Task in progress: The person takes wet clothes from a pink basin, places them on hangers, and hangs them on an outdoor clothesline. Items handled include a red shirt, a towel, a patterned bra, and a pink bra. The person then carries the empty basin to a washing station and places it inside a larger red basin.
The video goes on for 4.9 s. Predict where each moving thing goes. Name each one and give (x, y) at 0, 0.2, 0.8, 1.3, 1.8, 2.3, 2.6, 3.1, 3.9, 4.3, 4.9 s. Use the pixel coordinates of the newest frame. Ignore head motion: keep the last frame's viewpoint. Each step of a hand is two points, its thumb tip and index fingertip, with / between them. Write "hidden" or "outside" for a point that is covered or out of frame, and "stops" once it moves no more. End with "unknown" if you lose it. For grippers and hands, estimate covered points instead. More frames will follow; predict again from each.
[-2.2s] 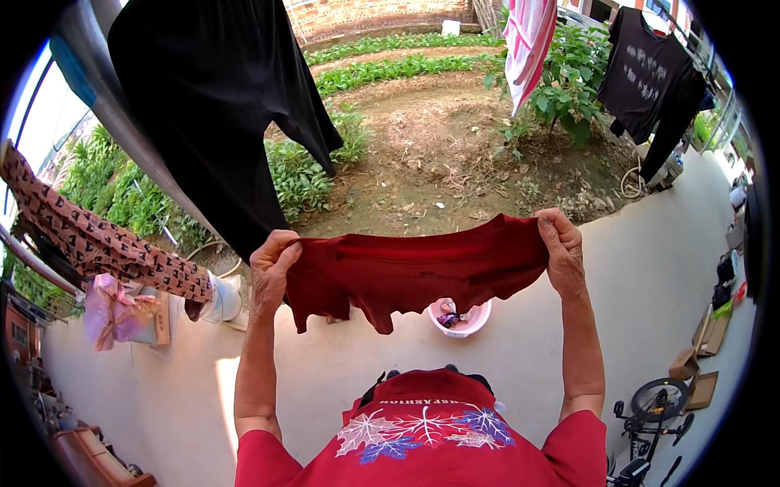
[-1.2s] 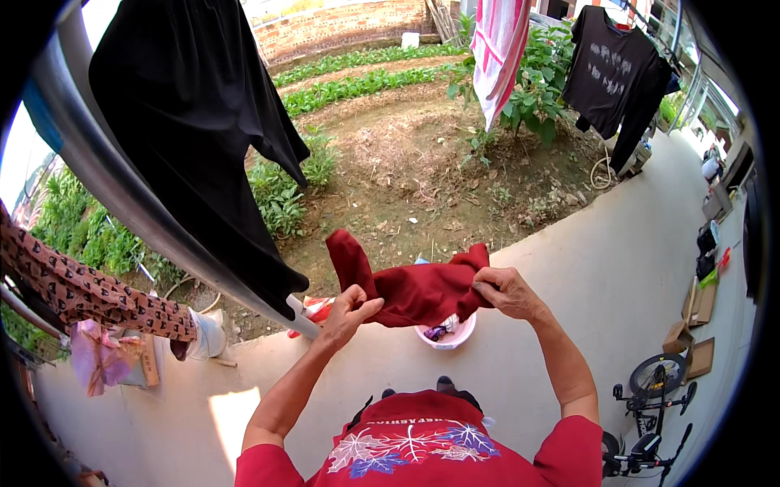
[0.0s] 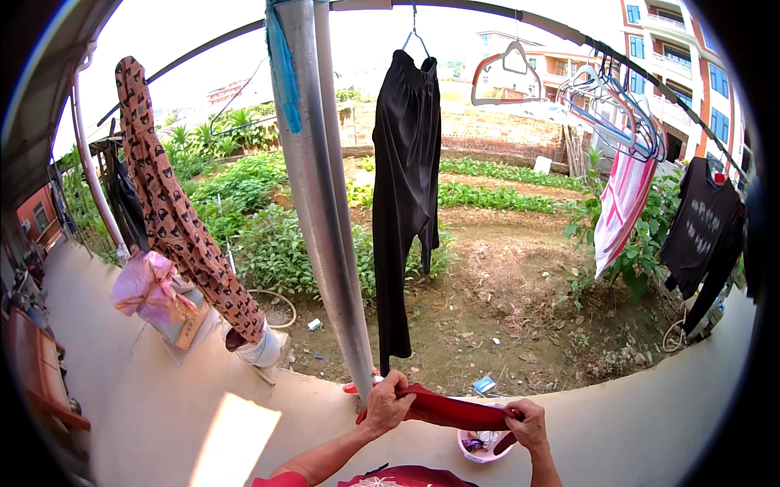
dark red T-shirt: (457, 412) (458, 407) (438, 416) (449, 406) (465, 418) (447, 400) (455, 397) (449, 423) (441, 430) (468, 440) (532, 414)
white and orange hanger: (507, 78) (507, 78) (507, 78) (507, 78) (507, 78) (510, 81) (518, 77) (524, 214) (529, 358) (553, 341) (641, 327)
left hand: (414, 394)/(403, 387) (392, 408)/(391, 403) (395, 388)/(392, 382) (404, 389)/(414, 385) (426, 413)/(444, 407) (431, 407)/(441, 398) (430, 406)/(441, 394) (434, 409)/(445, 405) (435, 411)/(447, 406) (461, 415)/(471, 408) (522, 396)/(528, 389)
right hand: (506, 416)/(506, 410) (512, 405)/(508, 393) (498, 388)/(494, 382) (510, 372)/(504, 374) (530, 307)/(520, 279) (470, 57)/(492, 45) (489, 68)/(501, 53) (533, 212)/(530, 202) (557, 393)/(555, 389) (580, 391)/(574, 384) (654, 344)/(647, 340)

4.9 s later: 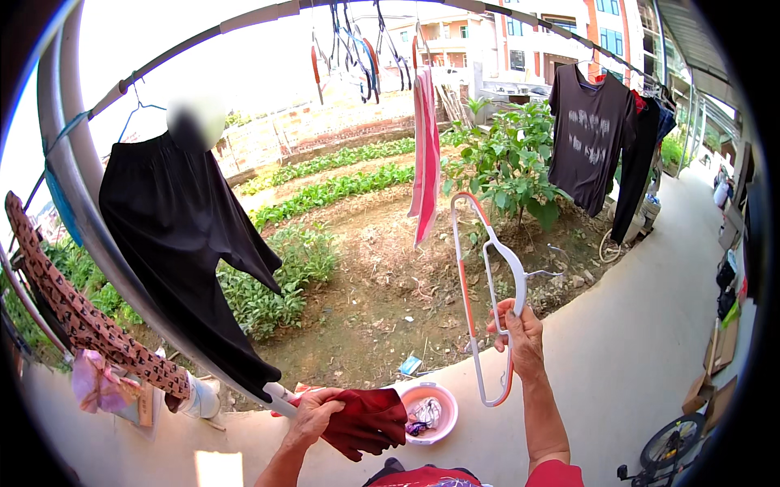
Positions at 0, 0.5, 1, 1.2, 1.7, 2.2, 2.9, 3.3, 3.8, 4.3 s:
dark red T-shirt: (366, 420) (387, 382) (417, 340) (432, 333) (426, 347) (401, 360) (396, 370) (399, 366) stops
white and orange hanger: (487, 292) (485, 151) (464, 59) (467, 71) (506, 55) stops
pink and white striped towel: (424, 152) (424, 152) (424, 152) (424, 152) (424, 152) (439, 135) (452, 178) stops
white and orange hanger: (420, 51) (420, 51) (420, 51) (420, 51) (420, 51) (424, 40) (468, 44) stops
purple wire hanger: (397, 57) (397, 57) (397, 57) (397, 57) (397, 57) (397, 57) (397, 57) (409, 54) (429, 54) (437, 57)
left hand: (344, 404)/(352, 395) (372, 369)/(380, 360) (399, 346)/(399, 334) (408, 340)/(409, 329) (412, 336)/(415, 327) (385, 351)/(391, 345) (376, 360)/(382, 353) (378, 359)/(384, 353) stops
right hand: (511, 311)/(501, 307) (485, 111)/(481, 118) (455, 32)/(457, 37) (454, 43)/(457, 46) (416, 39)/(411, 33) (428, 59)/(426, 58) (401, 44)/(407, 36) (399, 48)/(393, 53) (431, 28)/(427, 26) (455, 39)/(450, 40)

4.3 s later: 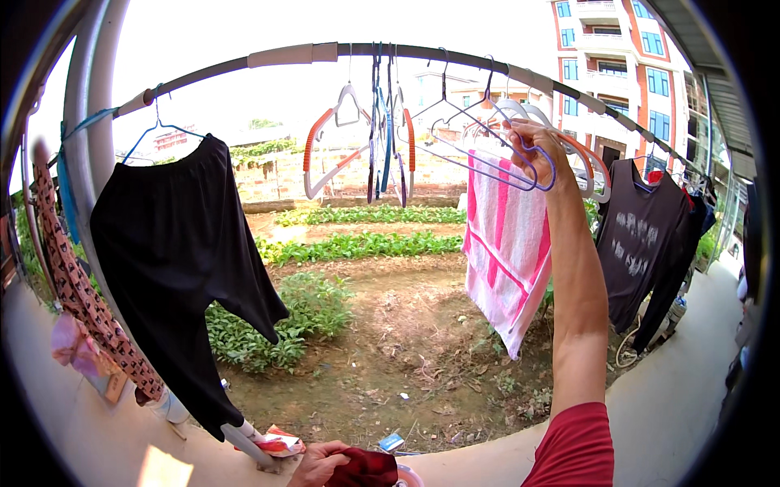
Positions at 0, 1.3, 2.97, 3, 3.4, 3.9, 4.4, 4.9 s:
dark red T-shirt: (363, 469) outside outside outside outside outside outside outside
purple wire hanger: (448, 124) (538, 306) outside outside outside outside (302, 455) (256, 412)
left hand: (347, 459)/(355, 453) (321, 470)/(329, 468) (237, 484)/(252, 482) (238, 483)/(252, 479) outside/(248, 482) outside/(275, 480) (231, 455)/(225, 448) (193, 429)/(187, 424)
right hand: (514, 123)/(509, 122) (559, 350)/(567, 326) outside outside outside outside outside/(404, 456) outside/(484, 477)

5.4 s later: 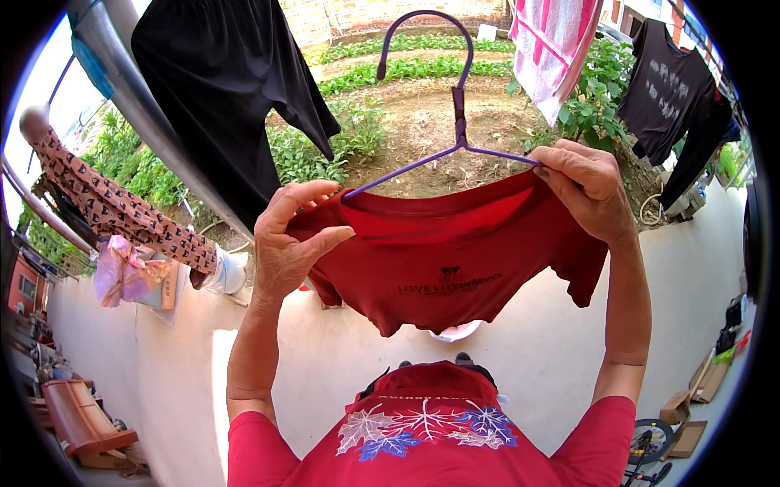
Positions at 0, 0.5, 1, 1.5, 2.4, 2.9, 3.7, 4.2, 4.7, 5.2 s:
dark red T-shirt: (445, 262) (470, 239) (434, 283) (416, 269) (484, 182) (442, 42) (407, 36) (348, 42) (383, 51) (383, 51)
purple wire hanger: (457, 156) (558, 145) (506, 270) (524, 165) (465, 20) outside outside hidden hidden hidden
left hand: (349, 231)/(333, 188) (329, 249)/(322, 243) (314, 274)/(307, 269) (255, 243)/(246, 237) (290, 201)/(286, 197) (320, 263)/(321, 257) (322, 267)/(327, 263) (367, 286)/(372, 284) (467, 341)/(467, 337) (468, 344)/(466, 345)
right hand: (547, 171)/(536, 157) (608, 167)/(605, 158) (562, 269)/(560, 263) (591, 200)/(592, 197) (545, 49)/(550, 58) outside outside outside (414, 101)/(417, 107) (512, 321)/(510, 326)

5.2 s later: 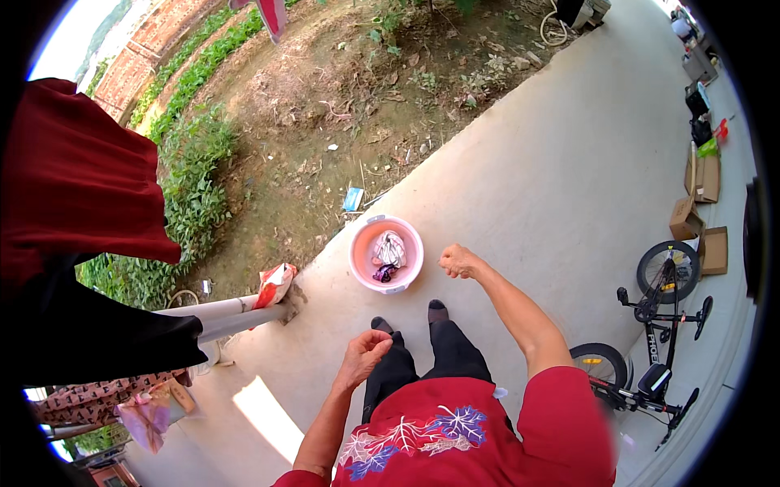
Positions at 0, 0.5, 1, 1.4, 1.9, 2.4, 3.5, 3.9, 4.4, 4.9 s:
pink plastic basin: (386, 254) (386, 254) (389, 257) (410, 274) (422, 284) stops
beige towel with red stripes: (389, 248) (389, 248) (389, 248) (389, 248) (409, 265) (371, 312) (317, 318) (328, 336) (289, 406) (270, 433)
left hand: (389, 342)/(390, 340) (396, 326)/(397, 327) (398, 316)/(399, 317) (402, 327)/(402, 328) (400, 326)/(401, 328) (362, 308)/(388, 302) (319, 394)/(279, 359) (367, 417)/(343, 391) (216, 461)/(194, 403) (214, 479)/(207, 467)
right hand: (442, 263)/(444, 268) (415, 291)/(422, 286) (417, 279)/(424, 277) (437, 283)/(441, 270) (414, 277)/(419, 276) (395, 314)/(388, 323) (389, 393)/(376, 353) (325, 370)/(315, 352) (294, 466)/(270, 430) outside/(254, 473)

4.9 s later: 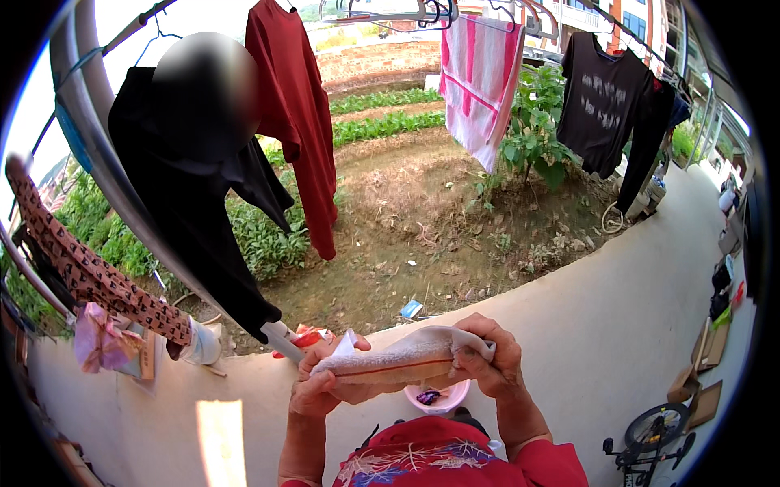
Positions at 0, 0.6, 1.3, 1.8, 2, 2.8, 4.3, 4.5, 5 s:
beige towel with red stripes: (402, 362) (453, 371) (465, 322) (505, 344) (507, 352) (501, 331) (443, 310) (420, 316) (385, 313)
left hand: (338, 373)/(338, 362) (377, 372)/(372, 357) (452, 352)/(439, 354) (447, 349)/(429, 343) (496, 369)/(483, 357) (450, 321)/(450, 321) (463, 301)/(444, 263) (443, 287)/(433, 262) (387, 274)/(389, 270)
right hand: (454, 356)/(457, 326) (548, 315)/(553, 301) (542, 322)/(539, 319) (590, 275)/(589, 261) (564, 318)/(553, 312) (583, 263)/(575, 259) (473, 254)/(461, 243) (433, 263)/(423, 242) (454, 106)/(452, 88)

